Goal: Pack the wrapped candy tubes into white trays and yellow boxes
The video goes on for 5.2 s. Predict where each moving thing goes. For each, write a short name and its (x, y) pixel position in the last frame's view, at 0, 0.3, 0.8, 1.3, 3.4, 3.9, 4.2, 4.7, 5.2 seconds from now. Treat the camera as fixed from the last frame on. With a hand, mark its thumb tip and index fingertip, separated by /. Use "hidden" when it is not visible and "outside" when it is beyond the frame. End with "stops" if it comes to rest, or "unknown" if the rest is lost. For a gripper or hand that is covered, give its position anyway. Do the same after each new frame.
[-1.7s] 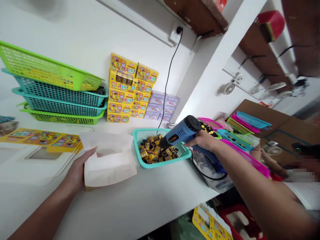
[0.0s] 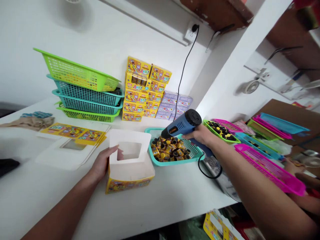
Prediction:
blue heat gun: (186, 124) (187, 125) (194, 130) (211, 141) (238, 140) (200, 138) (199, 139) (201, 145) (201, 145)
yellow box with white window lid: (130, 165) (130, 165) (129, 165) (128, 167) hidden hidden hidden (127, 159) (125, 156)
right hand: (182, 137)/(183, 132) (185, 137)/(188, 134) (193, 142)/(195, 138) (211, 152)/(213, 150) (221, 140)/(222, 142) (201, 143)/(204, 142) (199, 144)/(202, 142) (164, 150)/(168, 144) (161, 151)/(165, 144)

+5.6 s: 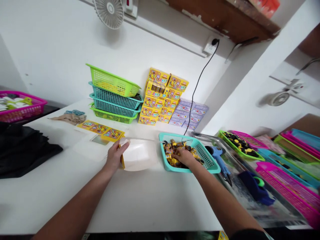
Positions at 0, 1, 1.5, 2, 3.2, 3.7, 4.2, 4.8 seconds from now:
yellow box with white window lid: (139, 154) (139, 154) (141, 156) (138, 158) hidden hidden (135, 159) (143, 160)
handful of yellow candy tubes: hidden (178, 157) (179, 150) (133, 160) hidden hidden (135, 162) (134, 165)
right hand: (174, 155)/(177, 153) (177, 164)/(176, 158) (173, 153)/(178, 147) (131, 157)/(134, 154) unknown

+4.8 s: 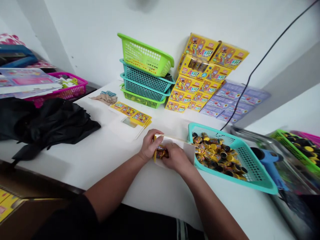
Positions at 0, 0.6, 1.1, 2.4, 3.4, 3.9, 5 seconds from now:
yellow box with white window lid: (174, 152) (176, 151) (174, 151) (174, 150) (170, 150) stops
handful of yellow candy tubes: (162, 153) (160, 154) (162, 154) (164, 157) (166, 157) stops
left hand: (162, 136)/(163, 134) (160, 135)/(162, 135) (161, 135)/(162, 135) (161, 135)/(162, 136) (161, 135)/(160, 136) (156, 132)/(156, 132) (159, 133)/(158, 135)
right hand: (165, 156)/(163, 149) (158, 155)/(161, 151) (166, 154)/(166, 151) (171, 157)/(166, 154) (177, 156)/(171, 150) (206, 156)/(200, 155) (191, 164)/(191, 157)

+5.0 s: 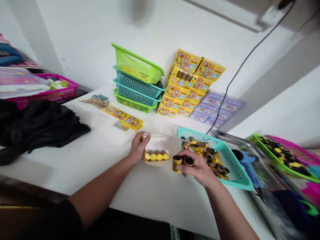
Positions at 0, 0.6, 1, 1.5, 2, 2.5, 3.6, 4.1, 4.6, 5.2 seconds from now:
pair of yellow candy tubes: (182, 163) (150, 151) stops
yellow candy tube: hidden hidden hidden hidden (190, 147) (173, 155) (158, 153) stops
yellow candy tube: hidden hidden hidden hidden hidden hidden hidden (193, 151) (186, 154) (174, 161)
left hand: (149, 136)/(148, 138) (148, 136)/(149, 138) (147, 136)/(148, 139) (148, 136)/(149, 137) (147, 136)/(148, 138) (148, 135)/(147, 140) (145, 134)/(146, 138) (138, 131)/(147, 131) unknown
right hand: (177, 164)/(178, 158) (145, 146)/(148, 148) (152, 144)/(151, 145) (150, 145)/(151, 146) (186, 149)/(190, 154) (170, 157)/(175, 152) (191, 156)/(194, 158) (191, 155)/(193, 152) (173, 155)/(173, 157) (186, 154)/(182, 154)

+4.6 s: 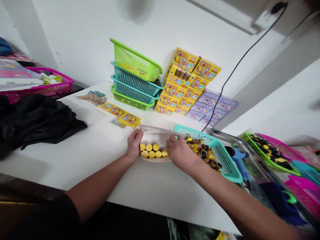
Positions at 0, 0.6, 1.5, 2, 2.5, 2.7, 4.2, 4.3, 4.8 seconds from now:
yellow box with white window lid: (157, 144) (157, 145) (154, 142) (155, 148) (157, 147) (158, 146) (161, 149) stops
yellow candy tube: (183, 150) (172, 155) stops
pair of yellow candy tubes: hidden hidden hidden hidden hidden (190, 150) hidden (161, 151) (162, 148)
right hand: (170, 151)/(170, 153) (182, 150)/(179, 150) (183, 139)/(182, 143) (182, 150)/(183, 143) (184, 158)/(186, 149) (187, 156)/(188, 149) unknown

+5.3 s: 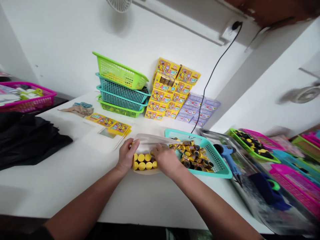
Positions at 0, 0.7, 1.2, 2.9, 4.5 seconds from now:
pair of yellow candy tubes: (154, 159) (159, 155) stops
few yellow candy tubes: hidden hidden (171, 145) (142, 159) (139, 159)
left hand: (138, 141)/(138, 145) (135, 138)/(134, 144) (137, 139)/(139, 146) (136, 158)/(138, 160) (141, 147)/(142, 148)
right hand: (158, 156)/(155, 154) (180, 146)/(181, 148) (169, 148)/(167, 141) (139, 158)/(141, 159) (179, 138)/(180, 139)

